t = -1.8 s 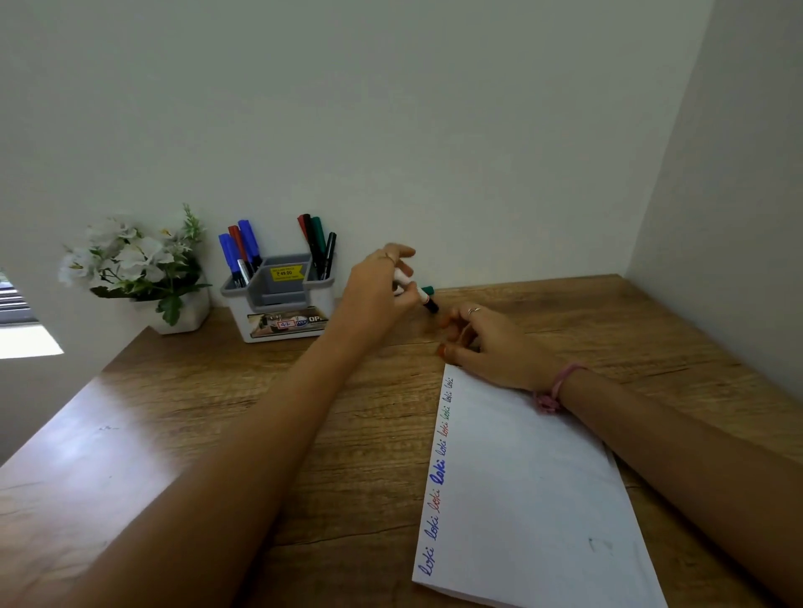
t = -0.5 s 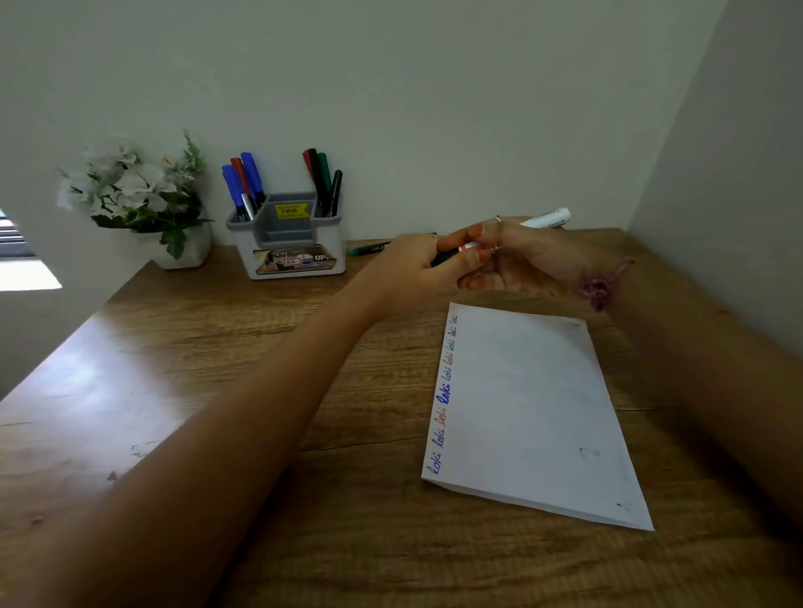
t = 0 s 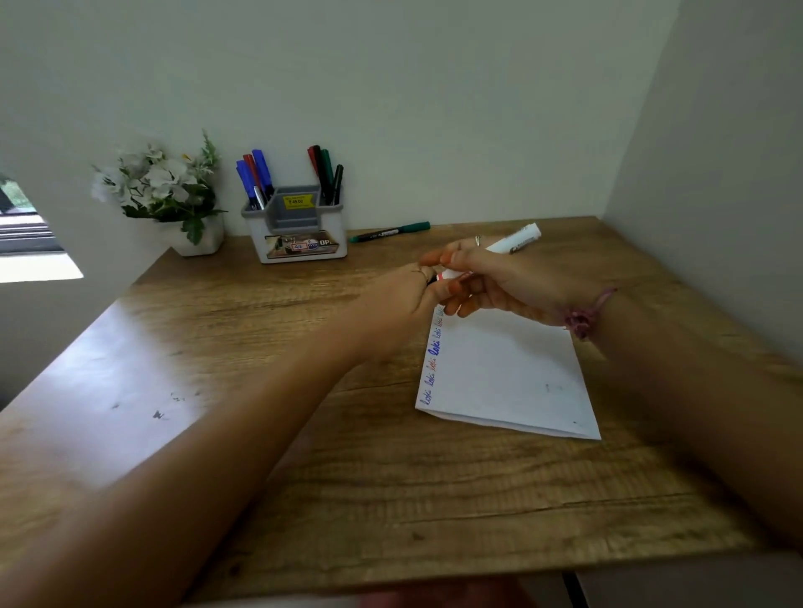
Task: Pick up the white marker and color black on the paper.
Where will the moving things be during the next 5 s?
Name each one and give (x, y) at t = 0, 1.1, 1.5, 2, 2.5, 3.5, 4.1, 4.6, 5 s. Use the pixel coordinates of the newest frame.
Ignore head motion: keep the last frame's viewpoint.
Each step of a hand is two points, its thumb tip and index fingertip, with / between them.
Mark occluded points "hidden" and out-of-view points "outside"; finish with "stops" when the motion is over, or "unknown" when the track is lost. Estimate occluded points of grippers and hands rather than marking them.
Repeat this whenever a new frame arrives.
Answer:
white whiteboard marker: (489, 253) (488, 316) (463, 323) (477, 324) (473, 324) (482, 314) (480, 316) (479, 309) (481, 301)
black marker cap: (430, 278) (383, 342) stops
left hand: (454, 276)/(453, 286) (434, 370)/(444, 335) (439, 379)/(442, 336) (426, 383)/(440, 341) (427, 383)/(441, 337) (425, 380)/(440, 340) stops
right hand: (441, 256)/(420, 268) (446, 358)/(434, 357) (444, 379)/(443, 376) (445, 375)/(447, 379) (437, 376)/(441, 376) (441, 367)/(448, 366) (439, 369)/(449, 367) (438, 363)/(449, 363) (443, 350)/(443, 355)

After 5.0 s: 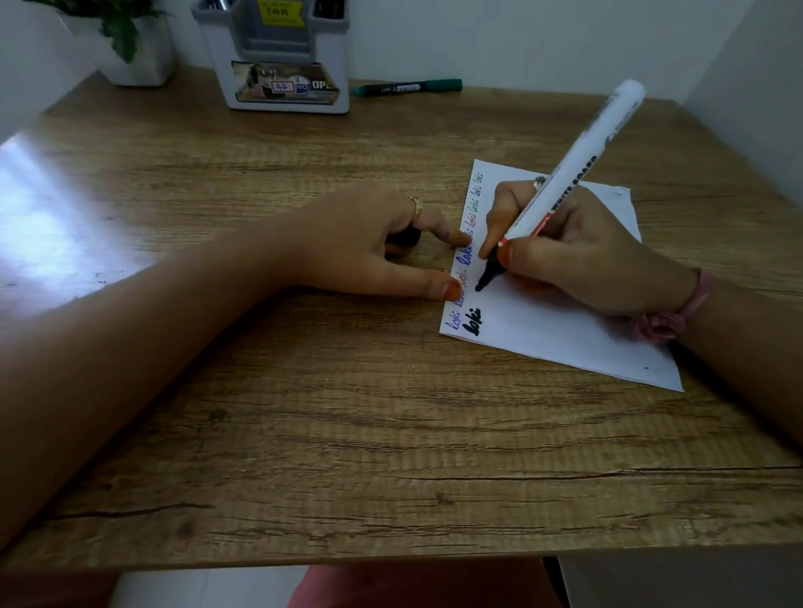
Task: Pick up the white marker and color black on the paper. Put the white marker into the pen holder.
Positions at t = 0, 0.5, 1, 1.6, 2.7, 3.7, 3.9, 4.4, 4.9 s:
white whiteboard marker: (562, 182) (581, 163) (531, 188) (484, 209) (452, 126) outside outside outside outside
green marker with black barrel: (408, 88) (408, 88) (408, 88) (408, 88) (408, 88) (408, 88) (408, 88) (408, 88) (425, 86)
black marker cap: (403, 238) (404, 203) (409, 206) (399, 215) (387, 69) outside outside outside outside
left hand: (462, 284)/(479, 231) (454, 226)/(472, 126) (457, 229)/(478, 130) (439, 226)/(457, 199) (419, 83)/(414, 83) outside outside outside (408, 86)/(404, 77)
right hand: (490, 251)/(485, 258) (552, 157)/(491, 149) (496, 195)/(502, 173) (498, 212)/(487, 194) (475, 191)/(465, 149) (470, 217)/(448, 196) stops

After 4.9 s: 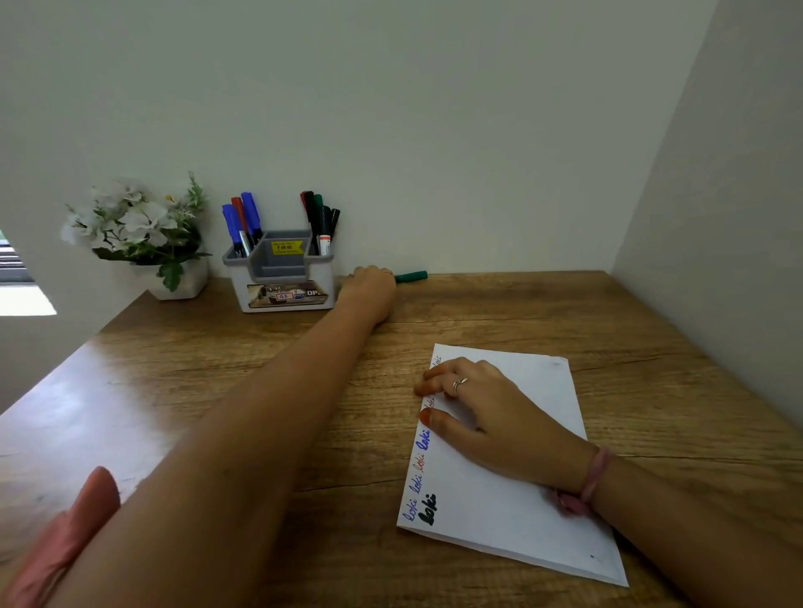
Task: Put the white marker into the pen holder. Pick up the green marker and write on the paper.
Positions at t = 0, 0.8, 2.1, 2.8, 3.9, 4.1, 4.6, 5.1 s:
green marker with black barrel: (397, 280) (482, 352) (487, 366) (475, 392) (469, 393) (468, 388) stops
green marker cap: (413, 277) hidden (411, 378) (398, 391) stops
left hand: (382, 283)/(380, 275) (493, 364)/(514, 279) (457, 395)/(444, 376) (418, 455)/(442, 375) (427, 462)/(443, 375) (429, 465)/(442, 376) (424, 459)/(442, 374) (424, 461)/(442, 376)
right hand: (420, 408)/(407, 383) (452, 358)/(446, 369) (474, 348)/(436, 358) (453, 428)/(440, 437) (432, 452)/(427, 454) (426, 449)/(421, 447) (433, 446)/(431, 445) (432, 445)/(432, 445)

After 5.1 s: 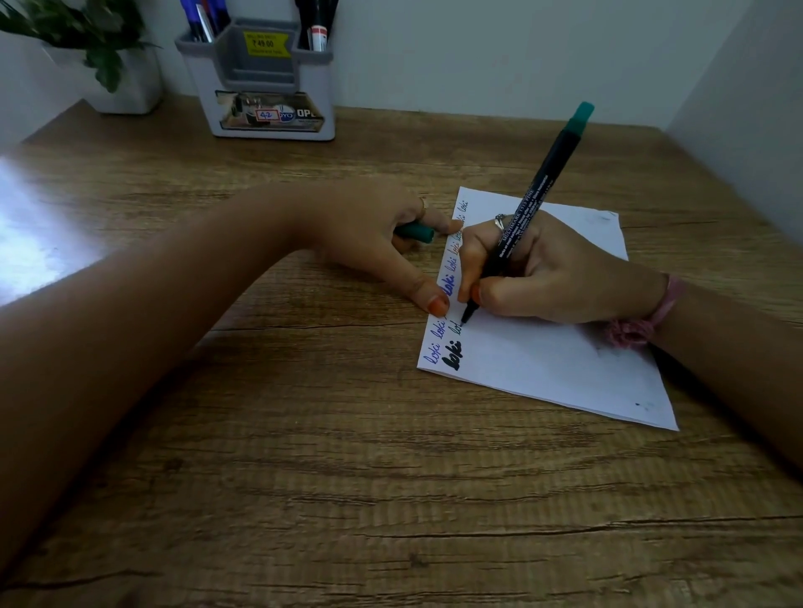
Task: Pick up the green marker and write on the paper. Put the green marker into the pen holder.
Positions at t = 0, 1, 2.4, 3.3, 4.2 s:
green marker with black barrel: (528, 211) (529, 206) (530, 171) (481, 165) (357, 46)
green marker cap: (415, 232) (416, 232) (417, 185) (407, 144) outside
left hand: (454, 303)/(470, 222) (453, 298)/(471, 224) (475, 227)/(476, 161) (432, 161)/(445, 136) outside
right hand: (466, 285)/(461, 290) (459, 282)/(451, 286) (509, 172)/(502, 146) (507, 171)/(501, 161) (453, 226)/(456, 159)

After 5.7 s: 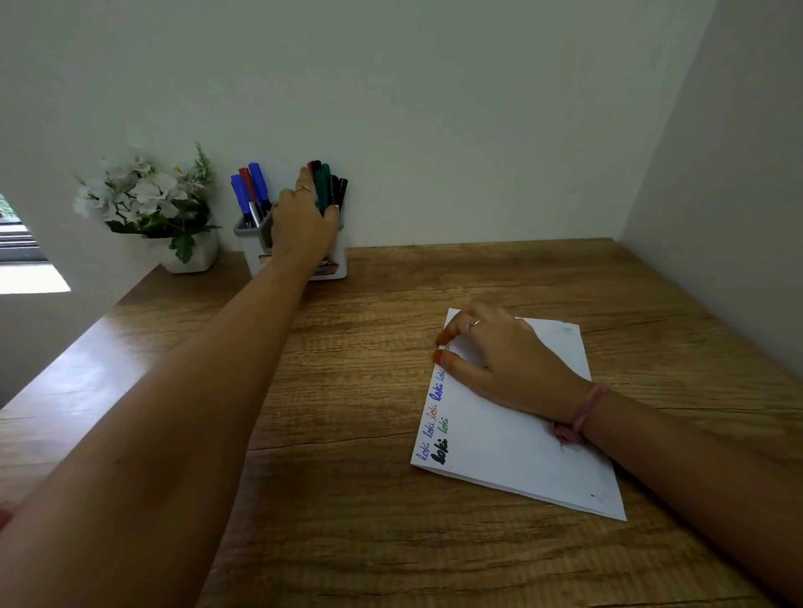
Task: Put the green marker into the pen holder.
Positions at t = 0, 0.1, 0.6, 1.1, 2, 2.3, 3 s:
white paper with writing: (514, 402) (515, 402) (503, 398) (485, 388) stops
left hand: (333, 204)/(297, 165) (333, 204)/(288, 167) (426, 346)/(435, 305) (402, 348)/(423, 326) (400, 347)/(418, 334) (399, 346)/(414, 333) (397, 337)/(407, 329)
right hand: (435, 350)/(435, 336) (434, 348)/(439, 336) (445, 333)/(452, 347) (461, 369)/(459, 324) (444, 380)/(437, 338) (446, 379)/(442, 343) (447, 377)/(448, 354)

